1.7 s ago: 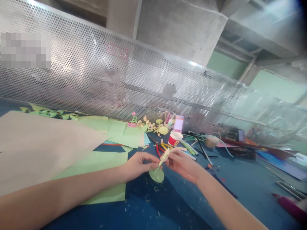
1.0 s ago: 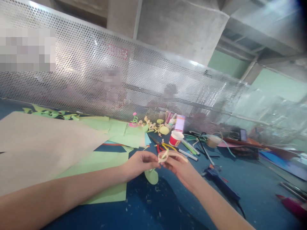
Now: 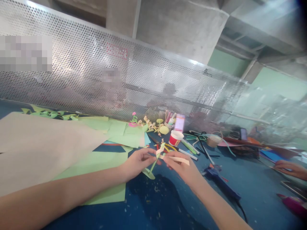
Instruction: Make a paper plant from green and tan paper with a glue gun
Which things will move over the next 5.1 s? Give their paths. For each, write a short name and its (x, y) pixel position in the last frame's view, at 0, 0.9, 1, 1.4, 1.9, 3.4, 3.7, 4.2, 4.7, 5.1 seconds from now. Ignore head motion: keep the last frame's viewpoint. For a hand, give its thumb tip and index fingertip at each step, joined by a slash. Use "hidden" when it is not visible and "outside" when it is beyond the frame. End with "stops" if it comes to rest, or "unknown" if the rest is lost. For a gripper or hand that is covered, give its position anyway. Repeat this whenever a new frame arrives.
tan paper strip: (170, 158) (167, 156) (167, 156) (163, 153) (164, 154) (163, 156) (167, 158) (171, 162) (160, 152) (161, 154)
left hand: (157, 158)/(159, 155) (158, 158)/(161, 155) (158, 158)/(161, 156) (158, 159)/(161, 156) (159, 161)/(163, 156) (159, 158)/(163, 158) (158, 156)/(161, 160) (161, 158)/(162, 162) (158, 156)/(161, 159) (158, 159)/(161, 156)
right hand: (165, 157)/(164, 161) (165, 157)/(168, 162) (165, 157)/(167, 161) (163, 158)/(162, 158) (163, 158)/(162, 158) (168, 152)/(165, 154) (209, 156)/(211, 163) (188, 165)/(187, 160) (166, 161)/(159, 161) (168, 163)/(161, 162)

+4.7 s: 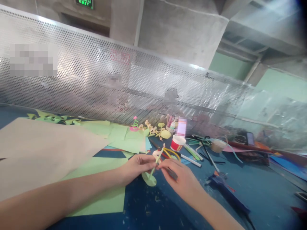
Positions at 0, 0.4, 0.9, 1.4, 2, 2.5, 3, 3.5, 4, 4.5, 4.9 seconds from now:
green paper stem with round base: (153, 168) (154, 170) (153, 171) (153, 171) (154, 171) (154, 172) (155, 173) (156, 172) (155, 173) (155, 176) (155, 177)
tan paper strip: (159, 160) (161, 161) (160, 163) (161, 163) (163, 165) (163, 162) (162, 161) (162, 162) (161, 164) (163, 165) (164, 167)
left hand: (157, 164)/(160, 167) (158, 167)/(161, 163) (158, 167)/(161, 169) (157, 167)/(162, 165) (158, 167)/(161, 171) (157, 169)/(161, 161) (157, 170)/(161, 159) (157, 170)/(161, 160) (158, 172)/(161, 161) (158, 174)/(163, 162) (158, 175)/(163, 163)
right hand: (166, 169)/(158, 169) (168, 171)/(160, 171) (168, 172)/(160, 173) (169, 174)/(160, 175) (168, 169)/(167, 163) (166, 168)/(165, 167) (166, 169)/(164, 168) (166, 170)/(166, 171) (165, 171)/(165, 171) (168, 171)/(167, 172) (168, 173)/(168, 175)

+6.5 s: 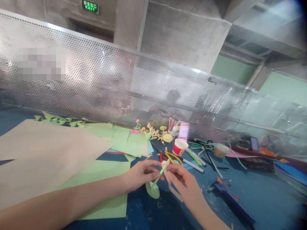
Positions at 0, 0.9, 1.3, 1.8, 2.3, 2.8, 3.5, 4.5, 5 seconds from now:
green paper stem with round base: (157, 179) (149, 189) (158, 186) (159, 175) (159, 173) (161, 179) (157, 175) (158, 173) (158, 171)
tan paper strip: (168, 179) (158, 189) (154, 181) (167, 169) (162, 169) (165, 177) (164, 167) (167, 169) (168, 169)
left hand: (160, 174)/(163, 167) (159, 179)/(159, 176) (160, 193)/(158, 189) (160, 181)/(165, 182) (159, 177)/(164, 179) (161, 184)/(167, 188) (159, 176)/(164, 180) (160, 174)/(164, 161) (160, 173)/(165, 161)
right hand: (168, 172)/(166, 171) (160, 178)/(160, 180) (162, 180)/(158, 181) (161, 158)/(164, 166) (163, 161)/(161, 158) (158, 175)/(149, 166) (169, 168)/(167, 169) (177, 173)/(172, 175) (177, 174)/(170, 172)

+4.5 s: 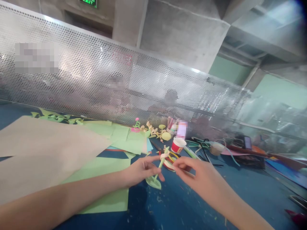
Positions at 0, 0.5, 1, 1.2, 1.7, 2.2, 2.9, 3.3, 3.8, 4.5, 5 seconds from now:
green paper stem with round base: (159, 168) (159, 167) (156, 185) (153, 192) (162, 173) (160, 165) stops
tan paper strip: (168, 164) (169, 164) (156, 180) (149, 179) (164, 168) (165, 157) (167, 160) (168, 159) (163, 155) stops
left hand: (161, 170)/(164, 157) (161, 168)/(165, 158) (163, 178)/(167, 169) (164, 189)/(165, 179) (164, 182)/(159, 162) (160, 171)/(156, 154) (162, 171)/(160, 169) (161, 168)/(161, 168) (160, 165)/(161, 162) (161, 165)/(165, 162) (161, 164)/(165, 168)
right hand: (178, 168)/(173, 170) (178, 169)/(171, 167) (164, 182)/(164, 186) (162, 181)/(162, 188) (160, 165)/(157, 163) (162, 157)/(159, 154) (165, 160)/(159, 158) (166, 163)/(166, 158) (166, 162)/(166, 160) (168, 162)/(168, 161) (168, 161)/(168, 161)

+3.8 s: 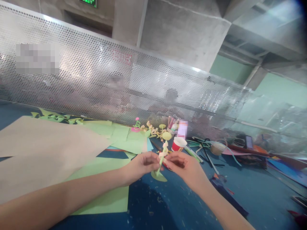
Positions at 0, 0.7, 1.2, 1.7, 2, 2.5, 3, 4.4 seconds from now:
green paper stem with round base: (160, 165) (160, 165) (160, 165) (160, 159) (161, 159) (160, 159) (156, 156) (154, 154)
tan paper strip: (163, 155) (163, 155) (162, 156) (167, 157) (168, 157) (167, 157) (162, 154) (158, 147)
dark blue glue gun: (225, 192) (225, 192) (225, 192) (221, 187) (220, 186) (212, 173) (197, 150) (183, 162)
left hand: (160, 166)/(161, 163) (161, 166)/(165, 162) (161, 164)/(165, 168) (161, 159)/(163, 165) (162, 160)/(164, 165) (161, 159)/(163, 163) (157, 156)/(159, 159) (155, 152)/(158, 155)
right hand: (166, 162)/(166, 160) (168, 162)/(168, 161) (168, 161)/(168, 161) (220, 188)/(228, 195) (223, 189)/(225, 192) unknown

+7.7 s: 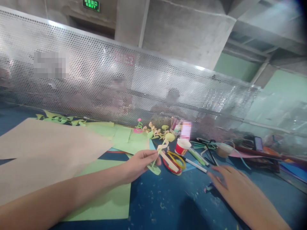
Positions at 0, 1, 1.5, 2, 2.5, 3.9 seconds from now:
green paper stem with round base: (156, 159) (159, 161) (158, 161) (160, 166) (158, 157) (161, 162)
left hand: (158, 154)/(161, 165) (161, 157)/(164, 165) (161, 156)/(164, 164) (165, 161)/(168, 166) (160, 156)/(160, 160) (163, 162)/(166, 160)
right hand: (200, 170)/(200, 167) (166, 157)/(165, 158) (166, 154)/(164, 155) (164, 157)/(167, 159) (171, 150)/(165, 155) (179, 169)/(174, 165)

